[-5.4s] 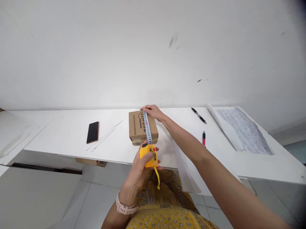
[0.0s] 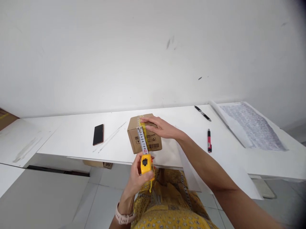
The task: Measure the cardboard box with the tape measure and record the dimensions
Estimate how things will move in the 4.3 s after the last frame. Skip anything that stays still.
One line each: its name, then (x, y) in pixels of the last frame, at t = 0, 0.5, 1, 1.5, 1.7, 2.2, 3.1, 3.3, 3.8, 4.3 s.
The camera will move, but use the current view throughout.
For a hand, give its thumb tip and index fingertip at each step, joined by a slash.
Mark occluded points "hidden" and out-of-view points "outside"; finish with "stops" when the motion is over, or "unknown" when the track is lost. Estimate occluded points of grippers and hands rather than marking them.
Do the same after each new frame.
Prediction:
small cardboard box: (144, 134) (143, 133) (143, 128) (143, 128) (143, 127) (141, 124) stops
yellow tape measure: (146, 164) (148, 159) (145, 159) (148, 159) (146, 161) (153, 179) (172, 132) (170, 127) (166, 128) (166, 128)
red pen: (209, 141) (209, 141) (209, 141) (209, 141) (209, 141) (209, 141) (212, 136) (209, 136) (213, 125) (196, 120)
left hand: (152, 171)/(149, 155) (155, 161)/(150, 149) (153, 165)/(147, 152) (155, 164)/(149, 152) (153, 169)/(148, 154) (159, 189)/(154, 164) (176, 138)/(173, 124) (175, 132)/(173, 122) (194, 155)/(190, 137) (195, 142)/(189, 133)
right hand: (146, 127)/(137, 119) (145, 123)/(136, 125) (144, 114)/(136, 116) (144, 114)/(137, 116) (144, 113)/(136, 113) (174, 128)/(164, 120) (212, 129)/(215, 128) (207, 133)/(205, 128) (223, 130)/(219, 122) (187, 113)/(185, 117)

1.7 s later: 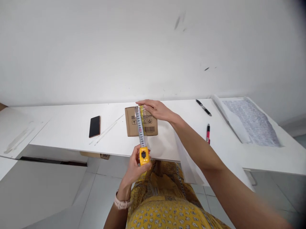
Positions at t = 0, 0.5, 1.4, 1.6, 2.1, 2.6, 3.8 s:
yellow tape measure: (144, 156) (150, 173) (171, 126) (169, 121) (165, 122) stops
red pen: (208, 134) (208, 134) (210, 131) (207, 131) (213, 120) (195, 115) (196, 114)
left hand: (152, 165)/(146, 149) (156, 183)/(152, 159) (175, 132)/(173, 118) (174, 126)/(173, 116) (191, 150)/(188, 131) (193, 137)/(188, 127) (191, 137)/(189, 123)
right hand: (143, 106)/(135, 105) (176, 123)/(165, 114) (212, 124)/(214, 123) (205, 128)/(204, 123) (223, 125)/(219, 118) (188, 106)/(185, 111) (183, 113)/(187, 116)

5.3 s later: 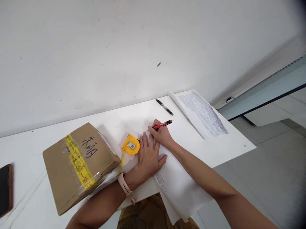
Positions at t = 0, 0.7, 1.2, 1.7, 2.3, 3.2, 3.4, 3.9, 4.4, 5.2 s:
yellow tape measure: (131, 145) (131, 145) (131, 145) (131, 145) (131, 145) (128, 147) (140, 178) outside outside outside
red pen: (162, 125) (162, 125) (162, 124) (162, 124) (171, 124) (178, 144) stops
left hand: (163, 155)/(160, 137) (164, 154)/(160, 137) (164, 155)/(162, 137) (164, 154)/(160, 137) (165, 154)/(157, 138) outside outside/(107, 217) outside/(125, 218) outside outside
right hand: (149, 127)/(154, 130) (150, 127)/(155, 130) (150, 127)/(155, 130) (151, 127)/(155, 129) (161, 119)/(162, 121) (128, 158)/(125, 145) (145, 209)/(138, 166) outside outside unknown

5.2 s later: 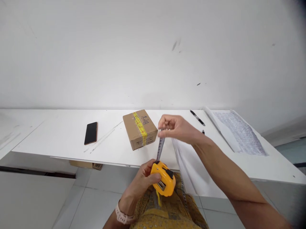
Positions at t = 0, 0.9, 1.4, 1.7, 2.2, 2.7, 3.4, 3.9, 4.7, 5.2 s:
yellow tape measure: (163, 179) (165, 161) (168, 162) (167, 163) (168, 162) (109, 163) (100, 143) (95, 144) (97, 143) (133, 172)
left hand: (162, 176)/(166, 171) (157, 146)/(163, 149) (160, 147)/(158, 142) (159, 142)/(162, 142) (160, 142)/(163, 142) (122, 146)/(120, 152) (118, 134)/(122, 132) (113, 134)/(119, 134) (116, 134)/(115, 139) (125, 157)/(128, 154)
right hand: (156, 135)/(161, 129) (134, 110)/(140, 114) (134, 110)/(140, 113) (134, 110)/(141, 113) (134, 108)/(140, 113) (156, 110)/(162, 118) (150, 115)/(155, 123) (146, 117)/(143, 115) (147, 117)/(145, 118) (166, 122)/(156, 120)

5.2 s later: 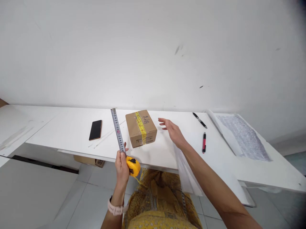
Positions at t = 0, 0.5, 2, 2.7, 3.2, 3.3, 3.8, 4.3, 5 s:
small cardboard box: (141, 128) (152, 129) (139, 125) (134, 124) stops
yellow tape measure: (133, 167) (138, 155) (148, 169) (154, 184) (188, 203) (189, 204) (176, 172) (168, 131) (162, 128)
red pen: (204, 142) (204, 142) (204, 142) (204, 142) (204, 142) (204, 142) (204, 142) (199, 138) (202, 121)
left hand: (126, 152)/(129, 150) (133, 134)/(136, 135) (142, 149)/(146, 152) (146, 162)/(148, 164) (186, 180)/(189, 188) (185, 184)/(184, 189) (171, 148)/(172, 148) (171, 122)/(167, 122) (188, 149)/(186, 134)
right hand: (166, 121)/(158, 119) (162, 123)/(162, 119) (147, 112)/(137, 110) (143, 134)/(135, 131) (217, 136)/(206, 133) (222, 141)/(211, 138) (197, 156)/(190, 150) (200, 134)/(200, 132) (195, 114)/(195, 119)

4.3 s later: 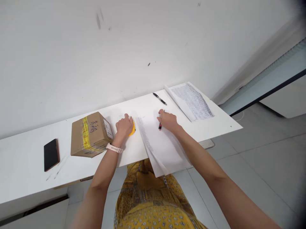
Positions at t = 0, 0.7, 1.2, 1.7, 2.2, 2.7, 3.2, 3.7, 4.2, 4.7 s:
yellow tape measure: (131, 128) (124, 126) stops
red pen: (161, 122) (155, 107) (153, 113) stops
left hand: (130, 117)/(128, 118) (153, 137)/(148, 122) (152, 134)/(147, 122) stops
right hand: (159, 118)/(160, 115) (147, 102)/(149, 107) (141, 113)/(144, 113) (144, 115)/(149, 116) stops

